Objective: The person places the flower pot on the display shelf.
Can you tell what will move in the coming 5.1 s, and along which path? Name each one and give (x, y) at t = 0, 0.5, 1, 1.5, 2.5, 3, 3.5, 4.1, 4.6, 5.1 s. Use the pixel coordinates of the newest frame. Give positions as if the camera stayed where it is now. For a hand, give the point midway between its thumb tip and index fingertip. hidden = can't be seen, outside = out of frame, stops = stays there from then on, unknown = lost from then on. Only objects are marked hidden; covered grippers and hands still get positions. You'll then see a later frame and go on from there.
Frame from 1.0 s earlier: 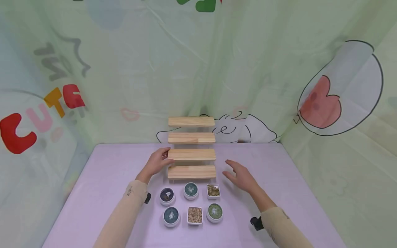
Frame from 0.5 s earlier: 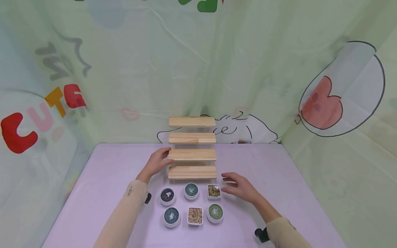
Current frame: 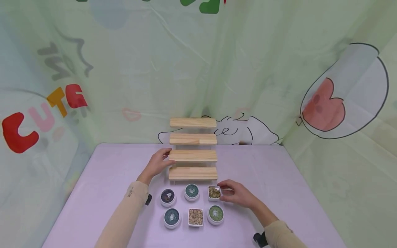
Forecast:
square white pot with olive-brown pebbles: (214, 193) (214, 192) (212, 178) (205, 153) (192, 125) (190, 120) stops
right hand: (228, 191) (227, 191) (225, 177) (218, 153) (204, 124) (202, 120) (200, 116) (204, 120) (212, 136) (220, 160)

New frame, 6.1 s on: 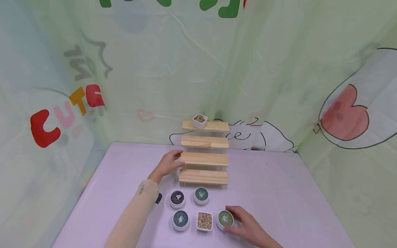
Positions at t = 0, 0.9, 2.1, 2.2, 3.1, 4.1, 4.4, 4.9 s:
round white pot with green filling: (225, 220) (225, 207) (225, 144) (225, 140) (220, 125) (219, 122) stops
right hand: (232, 216) (234, 205) (235, 143) (235, 140) (230, 124) (229, 121) (230, 121) (236, 132)

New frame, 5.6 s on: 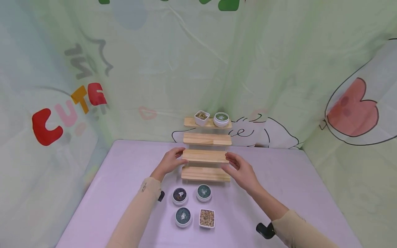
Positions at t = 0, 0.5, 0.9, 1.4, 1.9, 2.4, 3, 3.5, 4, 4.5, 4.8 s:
square white pot with tan pebbles: (207, 218) (207, 218) (207, 218) (207, 218) (207, 218) (205, 214) (204, 197) (207, 165) (205, 144) (203, 135) (200, 135)
right hand: (233, 160) (225, 186) (221, 201) (219, 218) (219, 218) (218, 214) (217, 197) (220, 166) (218, 145) (216, 136) (214, 135)

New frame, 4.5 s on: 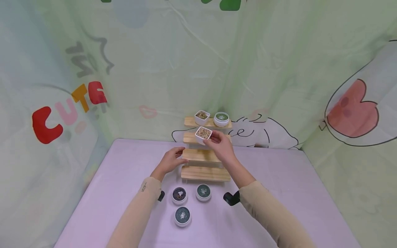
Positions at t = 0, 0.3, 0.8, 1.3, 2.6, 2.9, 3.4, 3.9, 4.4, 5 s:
right hand: (216, 136) (214, 135) (213, 135) (213, 135) (221, 169) (222, 180) (219, 192) (216, 193) (214, 193) (215, 190)

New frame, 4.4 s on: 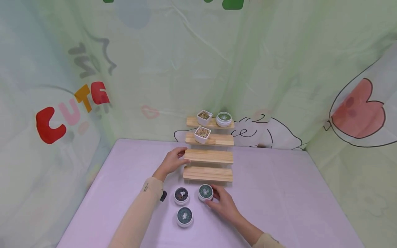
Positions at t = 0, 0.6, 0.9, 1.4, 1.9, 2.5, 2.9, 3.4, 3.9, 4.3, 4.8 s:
round white pot with teal filling: (205, 192) (206, 189) (209, 181) (217, 163) (225, 143) (224, 137) stops
right hand: (217, 193) (217, 191) (220, 182) (227, 164) (237, 144) (235, 138) (234, 138) (234, 137) (235, 139) (237, 147) (227, 163)

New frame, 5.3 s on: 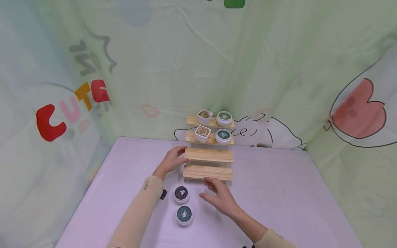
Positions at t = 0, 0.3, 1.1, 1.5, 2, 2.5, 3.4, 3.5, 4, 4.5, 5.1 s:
round white pot with blue-teal filling: (184, 215) (184, 215) (184, 215) (184, 215) (185, 215) (189, 204) (199, 180) (200, 178) (200, 167) (200, 157) (199, 153)
right hand: (211, 186) (204, 200) (197, 215) (194, 215) (195, 215) (200, 203) (210, 180) (211, 178) (212, 166) (210, 158) (210, 153)

